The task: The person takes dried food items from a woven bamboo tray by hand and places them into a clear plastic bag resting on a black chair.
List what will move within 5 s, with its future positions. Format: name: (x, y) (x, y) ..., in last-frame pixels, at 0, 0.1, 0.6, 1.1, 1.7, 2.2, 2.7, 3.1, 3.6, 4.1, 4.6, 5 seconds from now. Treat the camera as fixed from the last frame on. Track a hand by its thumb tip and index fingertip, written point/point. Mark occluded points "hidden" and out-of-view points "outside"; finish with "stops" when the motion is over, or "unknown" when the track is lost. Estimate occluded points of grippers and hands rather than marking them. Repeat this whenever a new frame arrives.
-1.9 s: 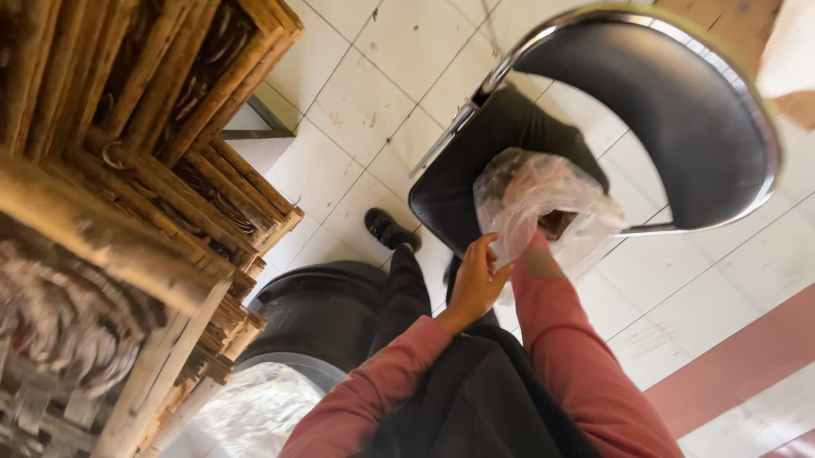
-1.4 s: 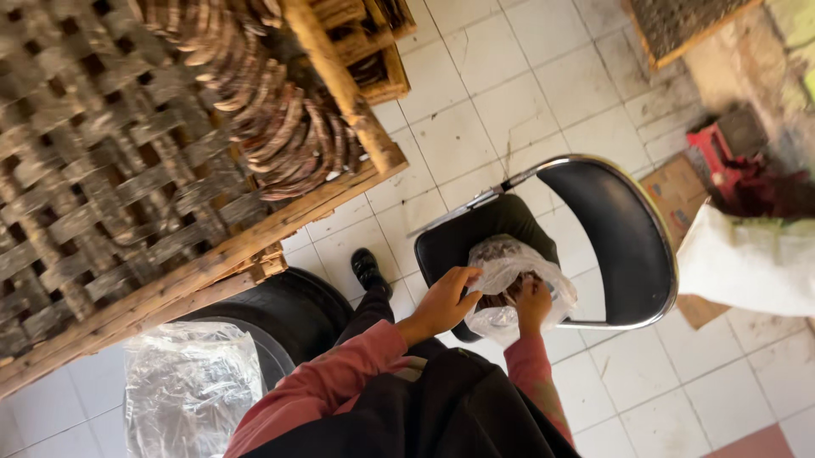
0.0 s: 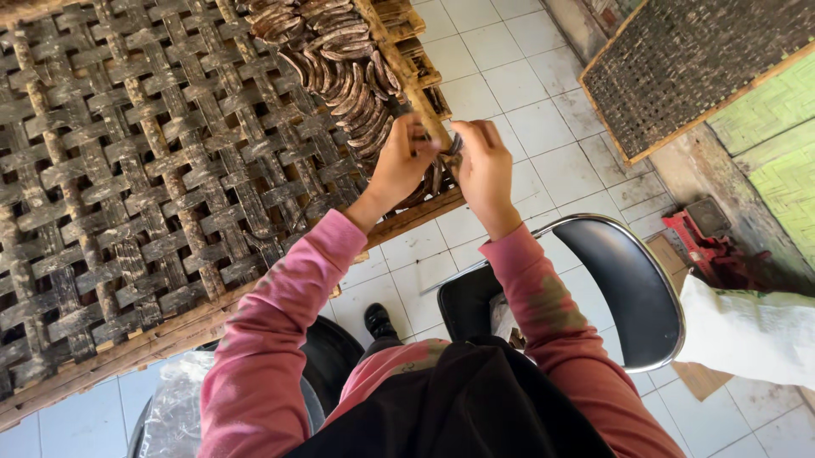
bunch of dried banana slices: (419, 137) (430, 148) (417, 141) (437, 166) (411, 108) (376, 132) (375, 138) (386, 139) (367, 134) (384, 141) stops
left hand: (435, 143)/(423, 119) (430, 124)/(425, 118) (395, 104)/(413, 104) (427, 127)/(446, 134) (424, 99)/(419, 90) (361, 105)/(372, 97) (369, 119)/(369, 102) (376, 116)/(397, 113) (350, 114)/(350, 100) (346, 107)/(382, 110) (362, 116)/(364, 108) (363, 116)/(363, 110)
right hand: (468, 145)/(452, 125) (466, 143)/(451, 126) (463, 179)/(448, 167) (450, 159)/(435, 149) (391, 162)/(400, 157) (442, 156)/(443, 139) (432, 161)/(434, 147) (391, 136)/(393, 128) (389, 212)/(386, 202) (400, 127)/(394, 126) (389, 212)/(387, 197) (403, 206)/(397, 196)

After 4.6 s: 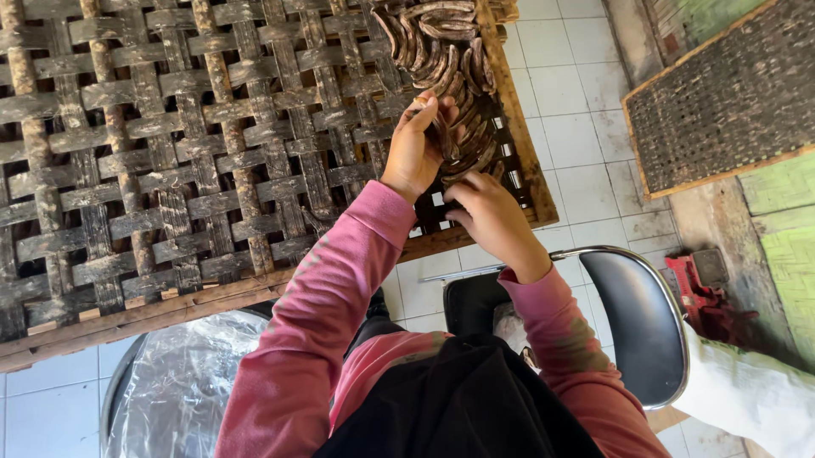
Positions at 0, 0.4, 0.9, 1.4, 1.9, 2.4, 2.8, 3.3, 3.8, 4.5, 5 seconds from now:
bunch of dried banana slices: (439, 130) (441, 131) (442, 139) (449, 149) (459, 159) (429, 140) (421, 144) (414, 134) (425, 142) stops
left hand: (430, 102)/(431, 92) (431, 101)/(431, 95) (434, 105)/(439, 99) (435, 112)/(445, 106) (438, 122)/(468, 131) (417, 104)/(427, 100) (403, 97)/(431, 99) (406, 104)/(411, 89) (405, 100)/(436, 100) (392, 98)/(411, 98) (383, 100)/(427, 104)
right hand: (448, 215)/(450, 199) (460, 210)/(458, 198) (467, 201)/(455, 186) (470, 207)/(465, 195) (483, 149)/(478, 143) (457, 199)/(461, 181) (502, 155)/(504, 144) (449, 200)/(451, 182) (514, 147)/(511, 133) (443, 200)/(444, 185) (514, 148)/(512, 137)

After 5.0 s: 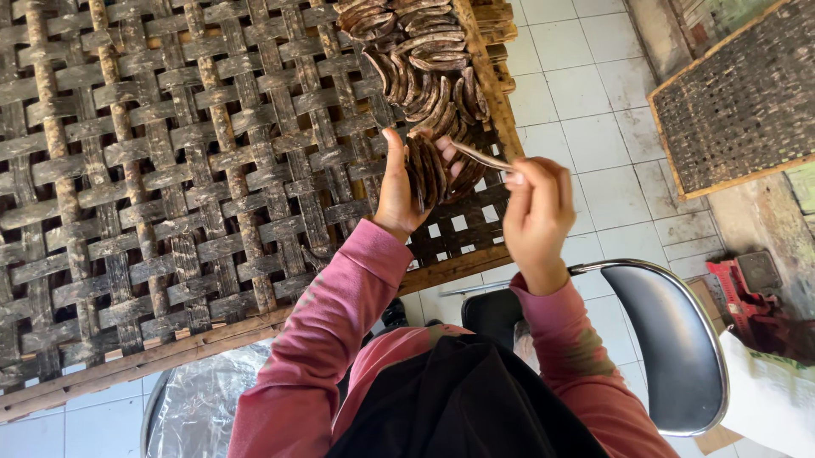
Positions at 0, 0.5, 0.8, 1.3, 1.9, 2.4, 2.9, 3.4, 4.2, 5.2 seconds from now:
bunch of dried banana slices: (425, 170) (412, 164) (411, 167) (418, 165) (407, 161) (413, 163) (406, 158) (407, 160) (411, 162) (399, 156)
left hand: (386, 131)/(431, 131) (382, 128)/(406, 125) (399, 133)/(406, 124) (404, 133)/(419, 125) (403, 131)/(409, 124) (391, 127)/(420, 128) (400, 131)/(402, 126) (403, 135)/(401, 129) (374, 132)/(424, 137) (393, 128)/(396, 127)
right hand: (516, 175)/(513, 166) (453, 199)/(450, 185) (453, 202)/(454, 197) (484, 178)/(486, 176) (447, 190)/(452, 173) (482, 150)/(485, 145) (446, 182)/(444, 168) (448, 194)/(450, 186) (426, 176)/(418, 174) (444, 183)/(444, 174)

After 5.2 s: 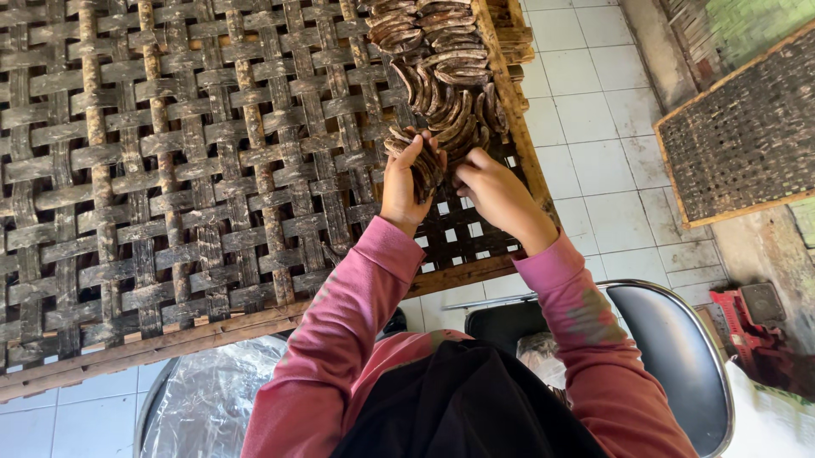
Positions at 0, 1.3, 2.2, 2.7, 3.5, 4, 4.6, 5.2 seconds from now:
bunch of dried banana slices: (422, 163) (410, 159) (408, 153) (411, 157) (427, 163) (429, 169) (436, 167) (640, 337)
left hand: (417, 137)/(420, 136) (406, 132)/(410, 128) (375, 130)/(425, 134) (409, 140)/(417, 127) (409, 131)/(435, 135) (445, 158)/(445, 130) (442, 149)/(447, 139) (649, 313)/(631, 295)
right hand: (463, 191)/(463, 182) (465, 139)/(458, 129) (416, 167)/(416, 146) (456, 167)/(456, 152) (469, 142)/(461, 132) (476, 153)/(473, 147) (464, 203)/(460, 188) (673, 342)/(658, 313)

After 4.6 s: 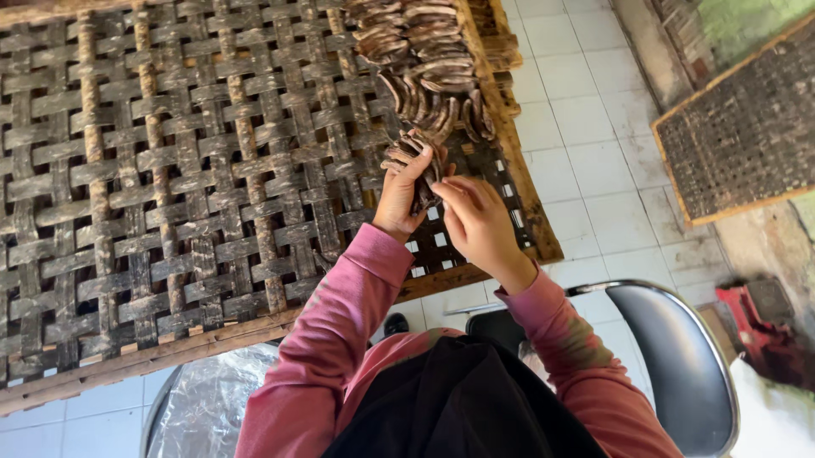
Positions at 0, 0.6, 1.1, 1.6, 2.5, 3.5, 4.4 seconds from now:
clear plastic bag: (534, 364) (534, 364) (559, 454) (553, 437) (537, 422) (534, 418) (530, 436)
bunch of dried banana slices: (422, 168) (636, 325) outside (496, 446) hidden hidden hidden
left hand: (427, 150)/(431, 139) (644, 301)/(626, 284) (520, 448)/(543, 404) (504, 403)/(522, 374) (513, 393)/(528, 373) (516, 401)/(533, 382) (514, 405)/(528, 390)
right hand: (451, 202)/(445, 187) (668, 328)/(653, 300) outside (496, 422)/(504, 413) (508, 419)/(515, 420) (493, 406)/(507, 408) (506, 414)/(512, 415)

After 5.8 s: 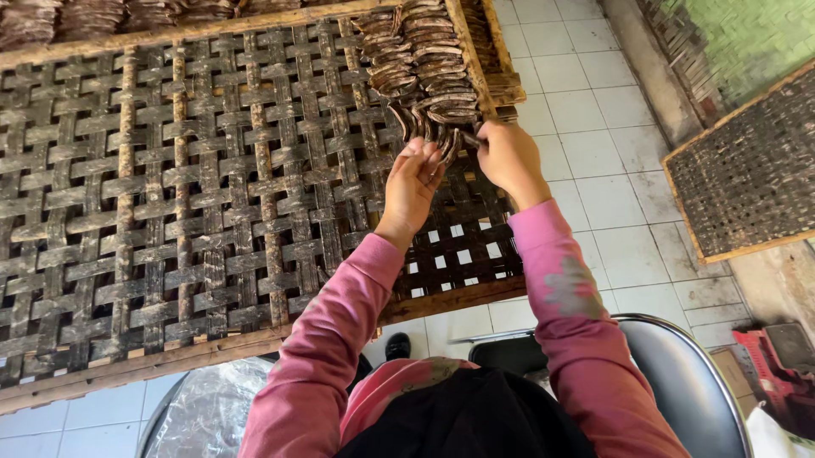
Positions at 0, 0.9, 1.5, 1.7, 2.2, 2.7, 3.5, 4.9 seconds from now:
small bunch of dried banana slices: (439, 142) (431, 159) (422, 173) (430, 169) (432, 172) (430, 171) (437, 176) (429, 171)
right hand: (482, 148)/(483, 140) (455, 158)/(451, 149) (492, 144)/(497, 135) (493, 157)/(497, 145) (480, 143)/(492, 116) (463, 151)/(462, 143) (452, 184)/(446, 171) (494, 140)/(487, 131)

